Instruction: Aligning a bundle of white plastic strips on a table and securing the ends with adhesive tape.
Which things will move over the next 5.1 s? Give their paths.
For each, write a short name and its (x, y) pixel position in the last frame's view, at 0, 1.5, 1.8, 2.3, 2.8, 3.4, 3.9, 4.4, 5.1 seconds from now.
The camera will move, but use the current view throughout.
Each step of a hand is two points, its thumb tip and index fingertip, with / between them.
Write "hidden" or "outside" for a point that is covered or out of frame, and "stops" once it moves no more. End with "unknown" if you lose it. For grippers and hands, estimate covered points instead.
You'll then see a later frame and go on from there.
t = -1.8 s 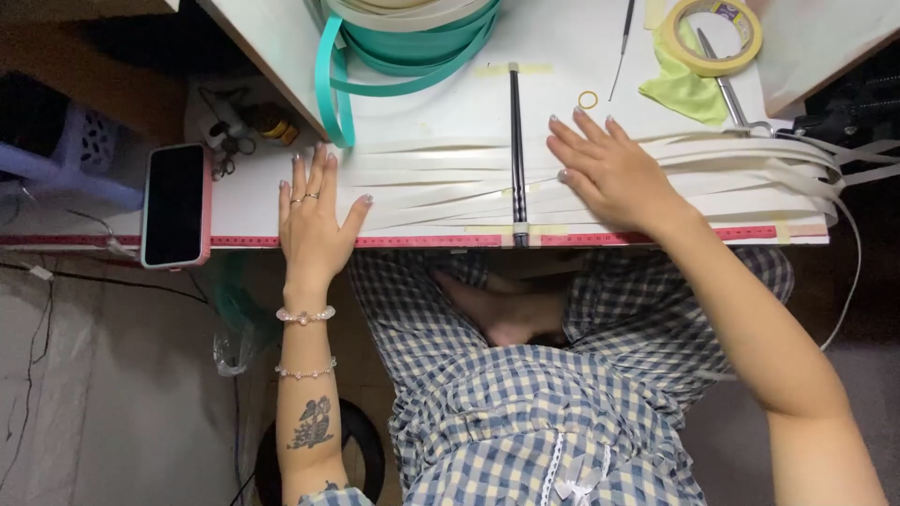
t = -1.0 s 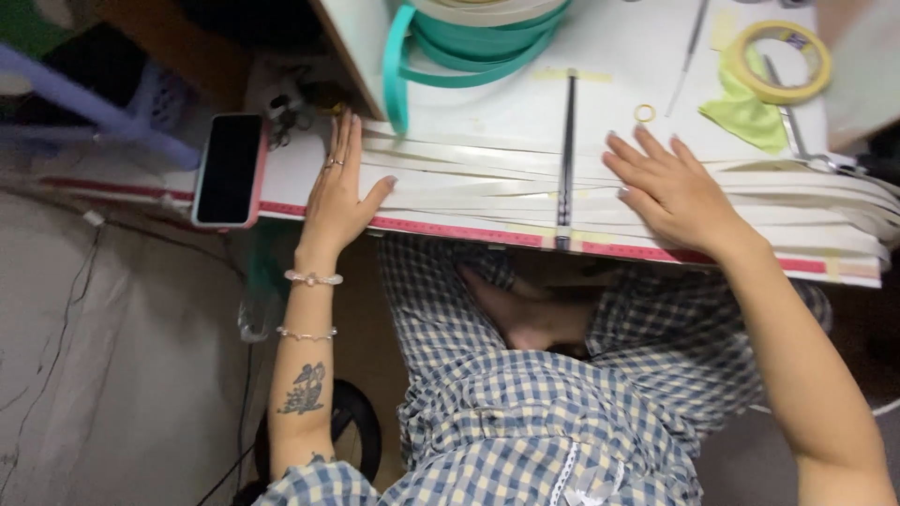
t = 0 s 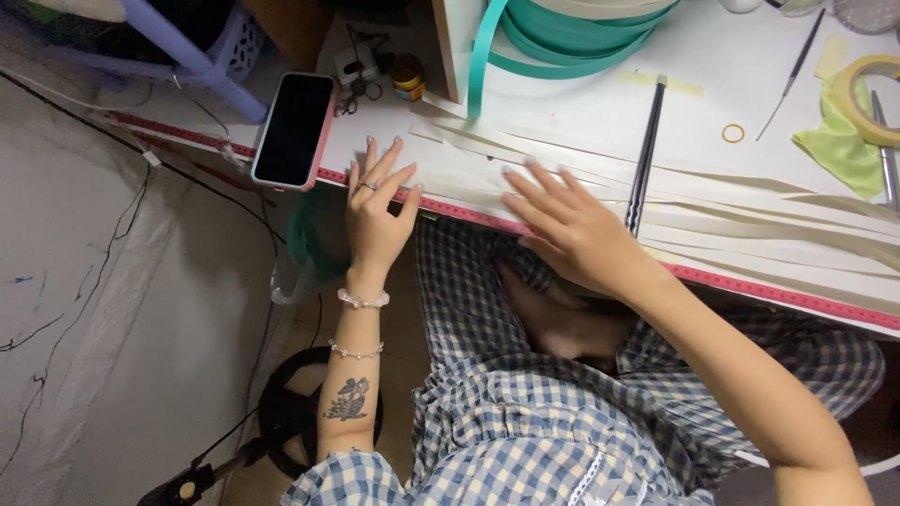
left hand: (421, 186)/(418, 169) (433, 194)/(441, 178) (433, 194)/(439, 169) (433, 195)/(438, 165) (432, 195)/(439, 162) (431, 192)/(445, 161) (429, 192)/(442, 164) (428, 199)/(435, 163) (411, 181)/(429, 166)
right hand: (521, 238)/(496, 198) (493, 183)/(465, 171) (492, 202)/(475, 169) (501, 204)/(483, 166) (495, 211)/(483, 165) (595, 215)/(590, 191) (651, 246)/(654, 205) (545, 234)/(535, 191) (558, 207)/(547, 192)

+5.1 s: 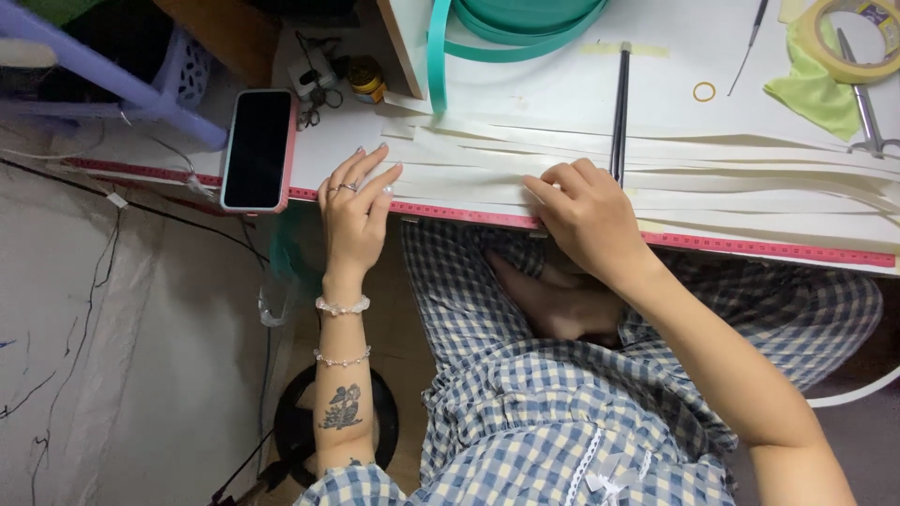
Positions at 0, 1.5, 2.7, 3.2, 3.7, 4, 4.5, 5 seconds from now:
left hand: (386, 190)/(403, 172) (444, 219)/(449, 198) (478, 236)/(442, 185) (481, 239)/(442, 186) (477, 237)/(442, 186) (472, 239)/(446, 188) (478, 237)/(437, 196) (475, 238)/(437, 195)
right hand: (540, 196)/(526, 183) (509, 229)/(484, 200) (505, 226)/(479, 201) (484, 205)/(457, 179) (475, 205)/(450, 177) (462, 206)/(440, 168) (444, 198)/(417, 171) (446, 196)/(418, 168)

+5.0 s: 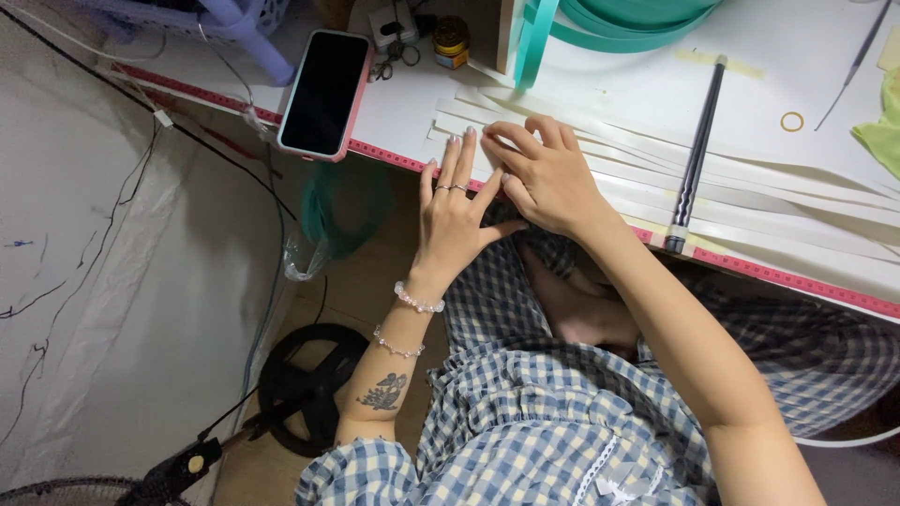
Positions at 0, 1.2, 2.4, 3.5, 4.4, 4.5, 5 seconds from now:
left hand: (528, 222)/(501, 171) (528, 228)/(496, 174) (526, 232)/(516, 162) (586, 268)/(583, 169) (546, 221)/(509, 136) stops
right hand: (510, 174)/(487, 141) (485, 170)/(460, 133) (574, 216)/(595, 180) (574, 217)/(595, 179) (565, 207)/(588, 169) (557, 203)/(578, 164) (545, 200)/(559, 160)

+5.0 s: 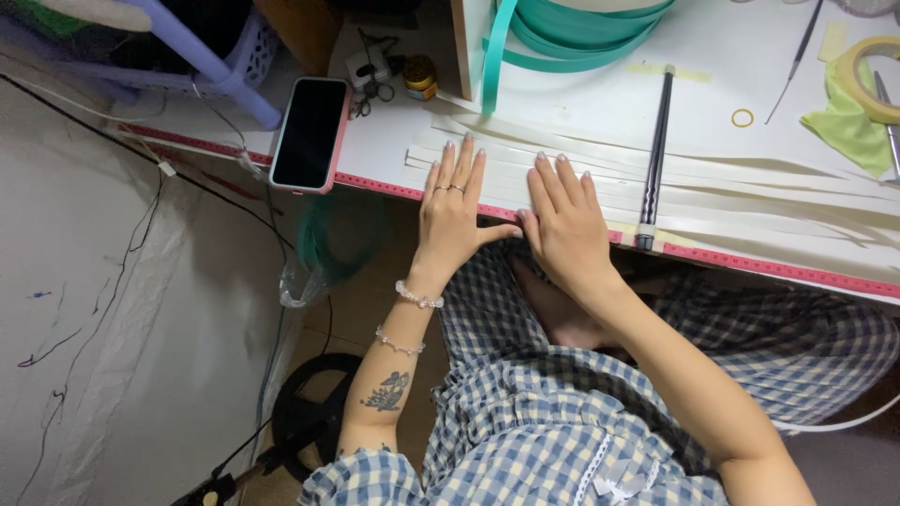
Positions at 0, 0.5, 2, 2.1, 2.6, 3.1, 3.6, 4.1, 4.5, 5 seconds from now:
left hand: (525, 232)/(485, 152) (518, 230)/(487, 155) (515, 238)/(482, 155) (516, 242)/(480, 157) (515, 239)/(479, 158) (517, 212)/(473, 129) (520, 214)/(474, 131) (520, 217)/(476, 132) (516, 214)/(481, 132) (500, 192)/(480, 132)
right hand: (521, 209)/(530, 171) (499, 183)/(496, 148) (491, 178)/(481, 144) (492, 179)/(480, 141) (486, 187)/(477, 143) (488, 185)/(476, 148) (505, 168)/(502, 133) (498, 171)/(492, 137) (521, 197)/(512, 148) (698, 203)/(716, 160)

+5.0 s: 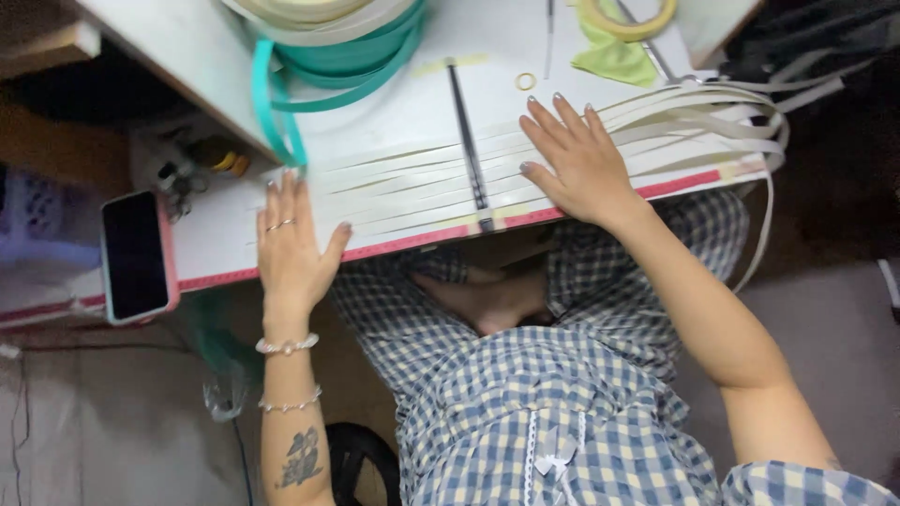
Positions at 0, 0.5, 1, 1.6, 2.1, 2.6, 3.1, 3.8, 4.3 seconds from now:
right hand: (522, 167)/(522, 123) (630, 163)/(635, 111) (713, 161)/(714, 115) (796, 120)/(822, 90) (662, 151)/(684, 108) (512, 183)/(504, 140) (560, 187)/(551, 145) (680, 178)/(682, 133) (733, 157)/(744, 111)

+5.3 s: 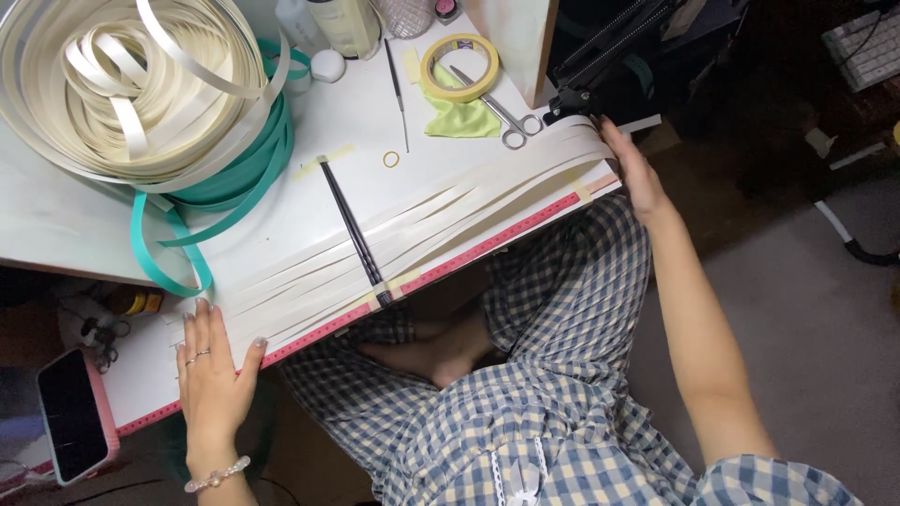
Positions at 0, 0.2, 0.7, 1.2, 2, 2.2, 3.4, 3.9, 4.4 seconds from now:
left hand: (258, 340)/(214, 307) (259, 341)/(214, 307) (261, 337)/(215, 306) (265, 336)/(214, 307) (347, 284)/(306, 251) (333, 290)/(296, 255) (270, 316)/(231, 288) (268, 316)/(230, 291) (338, 312)/(304, 283)
right hand: (620, 132)/(601, 116) (630, 159)/(621, 131) (475, 222)/(466, 185) (393, 260)/(375, 227) (392, 263)/(378, 228) (393, 263)/(380, 228) (478, 227)/(467, 185) (505, 225)/(499, 199) (492, 247)/(484, 234)

